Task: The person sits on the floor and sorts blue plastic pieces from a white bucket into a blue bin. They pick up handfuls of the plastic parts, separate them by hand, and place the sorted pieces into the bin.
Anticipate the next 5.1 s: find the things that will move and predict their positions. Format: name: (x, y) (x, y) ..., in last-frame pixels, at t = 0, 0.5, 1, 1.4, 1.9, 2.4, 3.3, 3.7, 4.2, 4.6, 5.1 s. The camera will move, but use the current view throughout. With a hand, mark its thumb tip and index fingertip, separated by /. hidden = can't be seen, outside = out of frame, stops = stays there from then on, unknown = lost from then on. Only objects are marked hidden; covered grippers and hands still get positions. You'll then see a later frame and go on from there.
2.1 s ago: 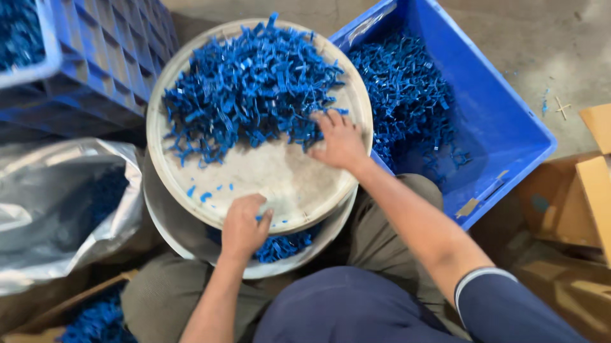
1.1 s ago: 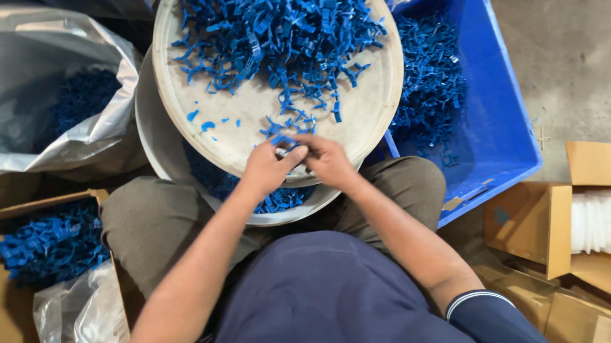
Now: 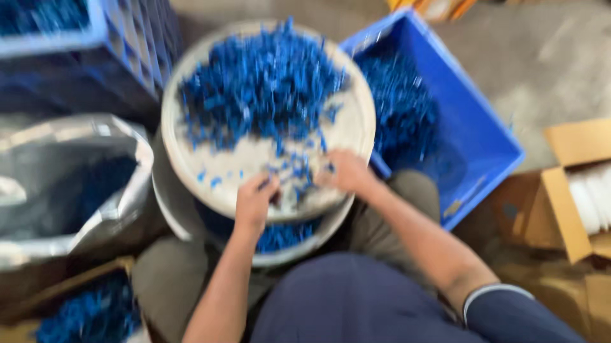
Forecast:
handful of small blue plastic pieces: hidden hidden hidden hidden (264, 182) (264, 187) (279, 188) (275, 188) (269, 188) (259, 183) (265, 178)
left hand: (276, 181)/(278, 184) (262, 179)/(266, 176) (284, 173)/(286, 174) (291, 196)/(288, 195) (265, 167)/(267, 173) (271, 173)/(267, 169) (283, 170)/(281, 168) (297, 171)/(297, 172) (265, 167)/(268, 169) (255, 167)/(258, 166) (261, 167)/(260, 163)
right hand: (319, 176)/(327, 160) (319, 143)/(330, 143) (295, 184)/(298, 175) (306, 182)/(303, 173) (341, 141)/(346, 144) (333, 175)/(330, 165) (322, 166)/(322, 155) (313, 187)/(306, 184) (325, 176)/(323, 171) (315, 157)/(318, 147) (301, 160)/(308, 146)

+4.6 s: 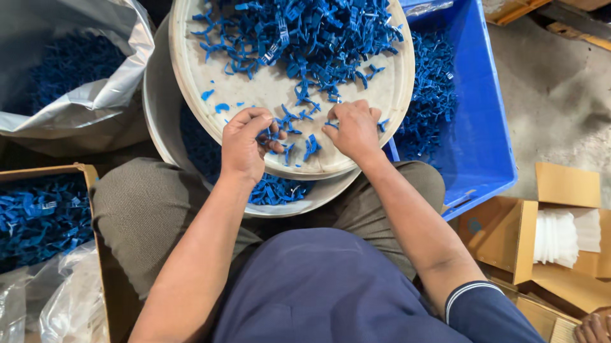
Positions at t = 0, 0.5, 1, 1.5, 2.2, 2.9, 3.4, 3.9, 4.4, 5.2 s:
handful of small blue plastic pieces: (264, 136) (272, 132) (276, 134) (276, 144) (271, 142) (273, 141) (246, 136) (244, 129) (246, 129) (250, 126)
small bunch of blue Y-shaped plastic pieces: (366, 128) (366, 128) (366, 128) (366, 128) (366, 128) (366, 128) (366, 128) (366, 128) (366, 128) (353, 126)
left hand: (266, 116)/(269, 116) (272, 119)/(271, 115) (287, 127)/(284, 123) (287, 121)/(286, 122) (280, 119)/(277, 119) (275, 119)/(276, 114) (225, 105)/(252, 107) (241, 102)/(242, 101) (246, 106)/(247, 106) (253, 103)/(251, 104)
right hand: (323, 128)/(330, 118) (304, 126)/(315, 115) (310, 124)/(314, 125) (321, 115)/(331, 120) (304, 97)/(311, 99) (293, 115)/(288, 113) (261, 133)/(250, 117) (281, 156)/(281, 135) (267, 181)/(268, 164) (344, 135)/(350, 113)

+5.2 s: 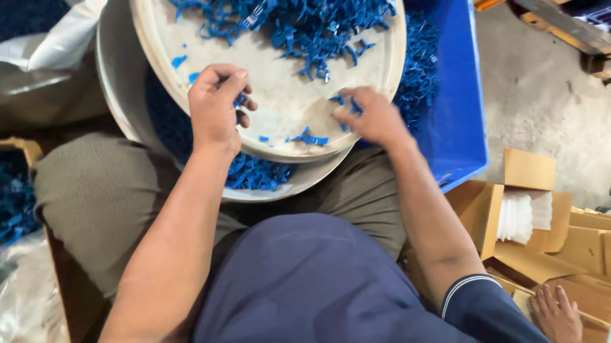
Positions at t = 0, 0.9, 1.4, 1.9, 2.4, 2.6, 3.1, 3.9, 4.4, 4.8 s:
handful of small blue plastic pieces: (240, 101) (238, 106) (244, 113) (248, 103) (252, 101) (252, 103) (248, 94) (281, 92) (260, 80) (267, 88)
small bunch of blue Y-shaped plastic pieces: (347, 107) (270, 172) hidden hidden hidden hidden hidden hidden hidden hidden
left hand: (244, 74)/(241, 75) (242, 79)/(238, 83) (247, 86)/(243, 88) (255, 73)/(250, 75) (258, 75)/(254, 74) (257, 77)/(252, 74) (270, 85)/(262, 78) (300, 93)/(294, 101) (266, 54)/(268, 56) (296, 87)/(286, 88)
right hand: (338, 115)/(345, 93) (279, 174)/(272, 158) (295, 120)/(299, 101) (279, 138)/(276, 124) (286, 152)/(284, 132) (317, 71)/(332, 34) (313, 104)/(311, 85) (300, 107)/(291, 68) (316, 100)/(320, 91) (307, 94)/(310, 86)

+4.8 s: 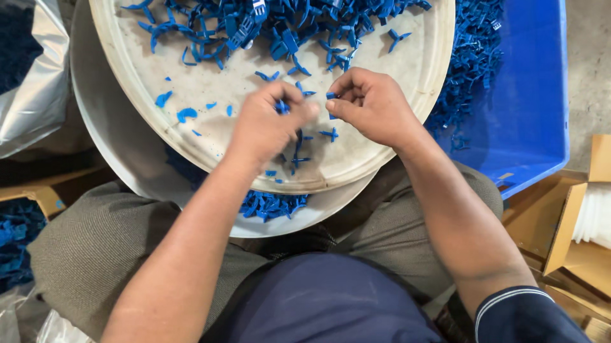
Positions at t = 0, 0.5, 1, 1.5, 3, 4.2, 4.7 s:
handful of small blue plastic pieces: (283, 108) (276, 103) (283, 115) (298, 132) (271, 122) (263, 123) (261, 116)
left hand: (314, 104)/(305, 104) (298, 75)/(296, 83) (292, 71)/(295, 89) (319, 138)/(304, 145) (289, 111)/(281, 106) (279, 109)/(273, 99) (292, 116)/(285, 110)
right hand: (329, 107)/(333, 96) (330, 136)/(334, 130) (319, 135)/(307, 111) (323, 133)/(326, 121) (326, 119)/(324, 99) (344, 105)/(340, 98) (318, 108)/(319, 99)

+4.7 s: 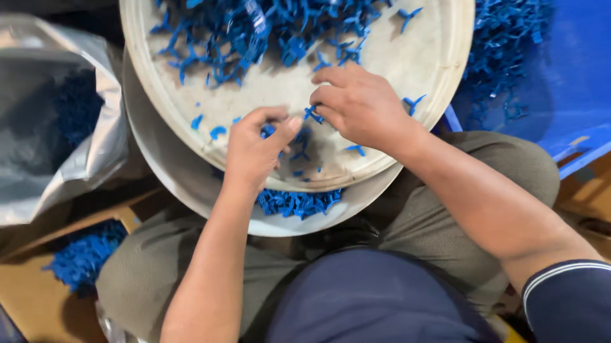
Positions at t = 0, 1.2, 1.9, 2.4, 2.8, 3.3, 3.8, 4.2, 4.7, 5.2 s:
handful of small blue plastic pieces: (269, 131) (267, 134) (267, 135) (276, 141) (272, 144) (270, 134) (274, 136) (210, 121) (243, 134) (241, 129)
left hand: (297, 125)/(291, 119) (271, 107)/(269, 114) (265, 99)/(271, 108) (277, 110)/(281, 113) (273, 115)/(277, 117) (272, 101)/(274, 108) (261, 94)/(279, 110) (198, 86)/(196, 87) (237, 107)/(239, 104) (227, 113)/(237, 105)
right hand: (319, 113)/(316, 104) (324, 129)/(316, 105) (320, 126)/(308, 109) (328, 146)/(322, 134) (326, 146)/(326, 137) (335, 124)/(327, 118) (307, 132)/(306, 115) (294, 145)/(282, 127) (352, 88)/(350, 69) (364, 88)/(350, 78)

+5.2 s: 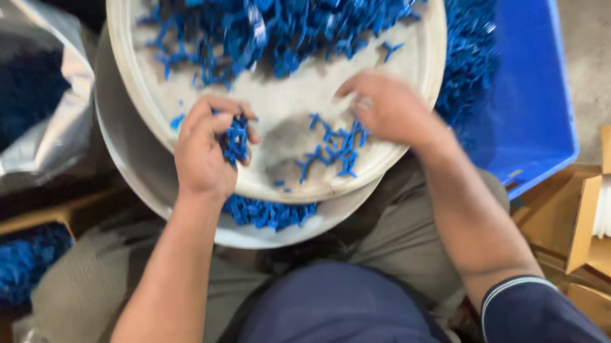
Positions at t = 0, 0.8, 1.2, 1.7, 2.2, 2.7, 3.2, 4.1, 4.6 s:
handful of small blue plastic pieces: (235, 138) (269, 159) (283, 154) (279, 170) (258, 160) (266, 150) (259, 137) (253, 150) (256, 140)
blue three-pronged plastic piece: (390, 50) (390, 50) (390, 50) (390, 50) (390, 50) (390, 50) (390, 50) (369, 78) hidden
left hand: (223, 121)/(233, 115) (268, 123)/(277, 129) (303, 144)/(298, 144) (297, 154)/(286, 164) (267, 130)/(269, 139) (260, 114)/(274, 127) (240, 105)/(263, 112) (258, 124)/(260, 122) (267, 121)/(267, 120)
right hand: (350, 114)/(337, 103) (305, 132)/(309, 117) (300, 141)/(296, 131) (302, 161)/(287, 134) (330, 126)/(323, 108) (324, 135)/(329, 118) (306, 147)/(310, 141) (360, 96)/(368, 76) (326, 75)/(331, 50)

